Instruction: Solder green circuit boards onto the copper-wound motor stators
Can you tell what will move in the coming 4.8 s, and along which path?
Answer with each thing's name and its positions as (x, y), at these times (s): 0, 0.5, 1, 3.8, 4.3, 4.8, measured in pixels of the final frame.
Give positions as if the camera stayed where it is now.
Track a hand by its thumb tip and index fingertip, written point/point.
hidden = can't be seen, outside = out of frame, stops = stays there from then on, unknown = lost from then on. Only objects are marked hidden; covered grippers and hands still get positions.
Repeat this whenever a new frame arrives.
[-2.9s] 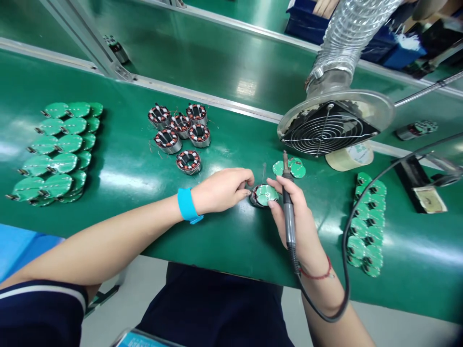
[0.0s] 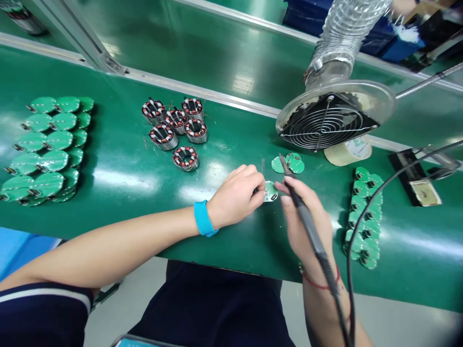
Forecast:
soldering iron: (305, 218) (284, 208) (295, 212) (313, 274) (342, 244) (390, 204)
right hand: (281, 199)/(283, 176) (267, 199)/(267, 175) (274, 192)/(274, 172) (283, 246)/(293, 236) (305, 215)/(322, 190) (370, 180)/(380, 167)

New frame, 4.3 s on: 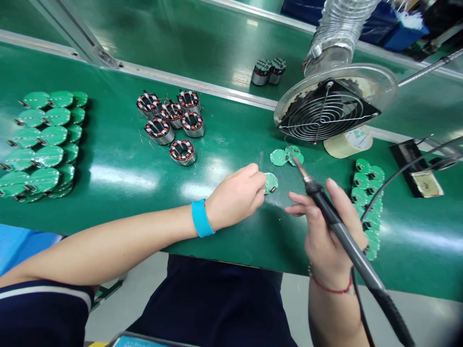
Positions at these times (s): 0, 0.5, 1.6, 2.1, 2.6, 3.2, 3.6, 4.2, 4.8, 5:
soldering iron: (341, 233) (390, 193) hidden (356, 244) (418, 201) (308, 199) (302, 200) (307, 202) (301, 203) (302, 201)
round green circuit board: (269, 183) (269, 183) (266, 184) (267, 183) (268, 185) (271, 187) (276, 191) (278, 192) (272, 190) (272, 191)
copper-wound motor stator: hidden hidden (256, 191) (255, 192) (254, 191) (258, 187) (262, 190) (263, 192) (265, 198) (264, 198)
left hand: (260, 186)/(257, 195) (257, 186)/(256, 196) (261, 175)/(256, 179) (261, 175)/(256, 179) (259, 178)/(259, 181) (267, 202)/(266, 177) (260, 202)/(273, 177) (262, 197)/(273, 184) (263, 198)/(270, 189) (261, 196)/(273, 188)
right hand: (304, 206)/(320, 180) (370, 170)/(381, 156) unknown

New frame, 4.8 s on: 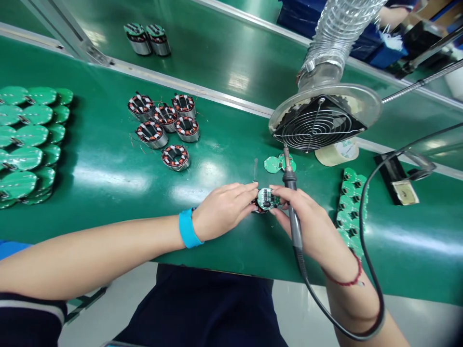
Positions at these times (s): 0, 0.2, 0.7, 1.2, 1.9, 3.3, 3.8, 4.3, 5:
soldering iron: (294, 212) (294, 211) (295, 216) (289, 222) (296, 220) (292, 227) (286, 232) (282, 232) (287, 231)
round green circuit board: (266, 199) (265, 198) (265, 201) (269, 205) (266, 210) (270, 225) (279, 227) (275, 217) (280, 213)
copper-wound motor stator: (259, 205) (256, 204) (256, 204) (261, 208) (259, 214) (263, 228) (271, 230) (271, 222) (275, 218)
left hand: (257, 206)/(263, 197) (255, 204)/(266, 196) (254, 204)/(263, 199) (264, 220)/(270, 196) (261, 221)/(266, 206) (253, 221)/(254, 212) (252, 223)/(269, 209) (249, 219)/(264, 206) (255, 222)/(267, 205)
right hand: (276, 208)/(266, 194) (275, 208)/(265, 195) (271, 210)/(266, 196) (267, 215)/(268, 194) (271, 216)/(281, 196) (268, 221)/(278, 205) (258, 228)/(276, 204) (257, 224)/(274, 201) (261, 226)/(280, 206)

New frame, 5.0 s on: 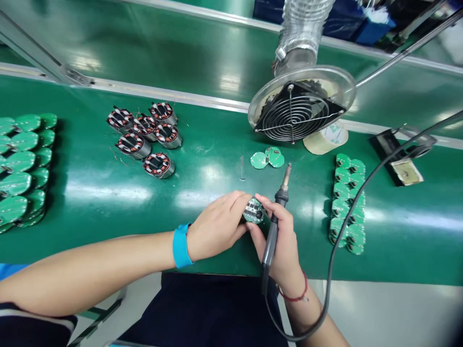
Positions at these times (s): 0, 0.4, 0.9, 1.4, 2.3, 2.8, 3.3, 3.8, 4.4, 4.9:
soldering iron: (274, 227) (350, 184) (365, 188) (358, 191) (295, 217) (306, 206) (300, 195) (295, 204) (262, 202) (253, 203)
round green circuit board: (254, 210) (237, 120) (226, 33) (117, 25) stops
copper-wound motor stator: (250, 216) (229, 130) (225, 47) (127, 42) stops
copper-wound motor stator: (158, 166) (158, 166) (158, 166) (158, 166) (222, 205) (236, 211) (234, 197) (234, 197) (231, 196) (227, 198)
round green circuit board: (276, 159) (276, 159) (276, 159) (276, 159) (276, 159) (280, 190) (278, 194) (279, 196) (245, 193) (240, 194)
round green circuit board: (272, 153) (272, 153) (272, 153) (281, 166) (282, 176) (283, 184) stops
left hand: (246, 221)/(256, 202) (235, 155)/(234, 137) (236, 66)/(225, 61) (276, 179)/(283, 165) (212, 215)/(217, 207) (250, 189)/(245, 193) (220, 174)/(220, 169) (221, 193)/(219, 197) (230, 224)/(224, 228) (218, 183)/(213, 176)
right hand: (250, 225)/(264, 202) (330, 160)/(331, 150) (356, 165)/(360, 152) (345, 170)/(342, 160) (274, 207)/(276, 194) (286, 200)/(289, 186) (275, 196)/(289, 180) (278, 204)/(279, 185) (240, 204)/(243, 180) (233, 203)/(234, 181)

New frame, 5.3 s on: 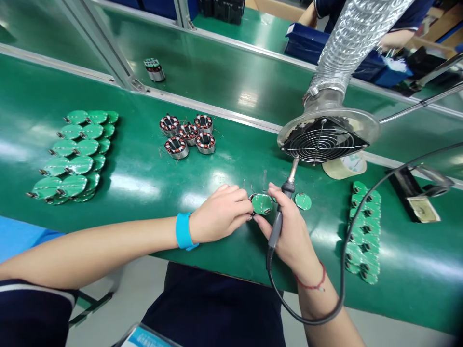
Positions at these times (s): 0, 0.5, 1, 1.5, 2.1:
soldering iron: (280, 214) (292, 212) (308, 231) (340, 240) (340, 241)
left hand: (251, 214)/(246, 217) (261, 205)/(259, 212) (253, 196)/(251, 203) stops
right hand: (258, 215)/(266, 189) (273, 204)/(276, 187) (286, 210)/(285, 190) (306, 218)/(304, 216) (309, 220)/(313, 210)

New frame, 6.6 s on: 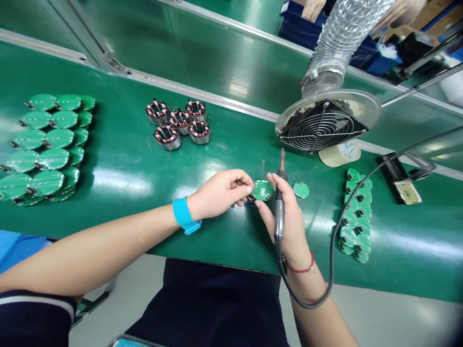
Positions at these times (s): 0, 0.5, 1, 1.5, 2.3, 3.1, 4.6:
soldering iron: (279, 210) (278, 213) (320, 259) (311, 257) (308, 257) (335, 232) (295, 200)
left hand: (253, 190)/(250, 192) (256, 195)/(254, 199) (251, 195)/(252, 204) (250, 194)/(251, 202) (249, 194)/(251, 200) (250, 195)/(251, 201) (257, 187)/(260, 193)
right hand: (258, 201)/(268, 175) (267, 197)/(261, 182) (292, 241)/(302, 228) (285, 239)/(293, 231) (281, 241)/(291, 231) (306, 211)/(309, 209) (259, 190)/(265, 172)

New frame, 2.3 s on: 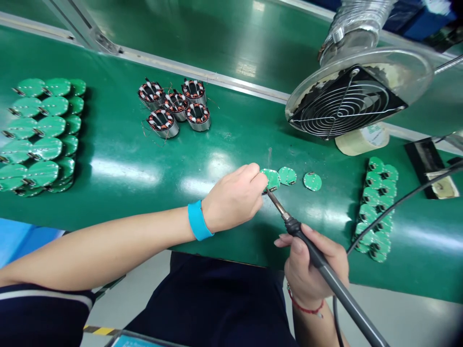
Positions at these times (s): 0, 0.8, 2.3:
soldering iron: (318, 258) (356, 233) (306, 194)
left hand: (253, 186)/(256, 193) (254, 187)/(256, 194) (262, 179)/(265, 186)
right hand: (288, 238)/(300, 229) (320, 207)/(322, 205) (263, 182)/(272, 161)

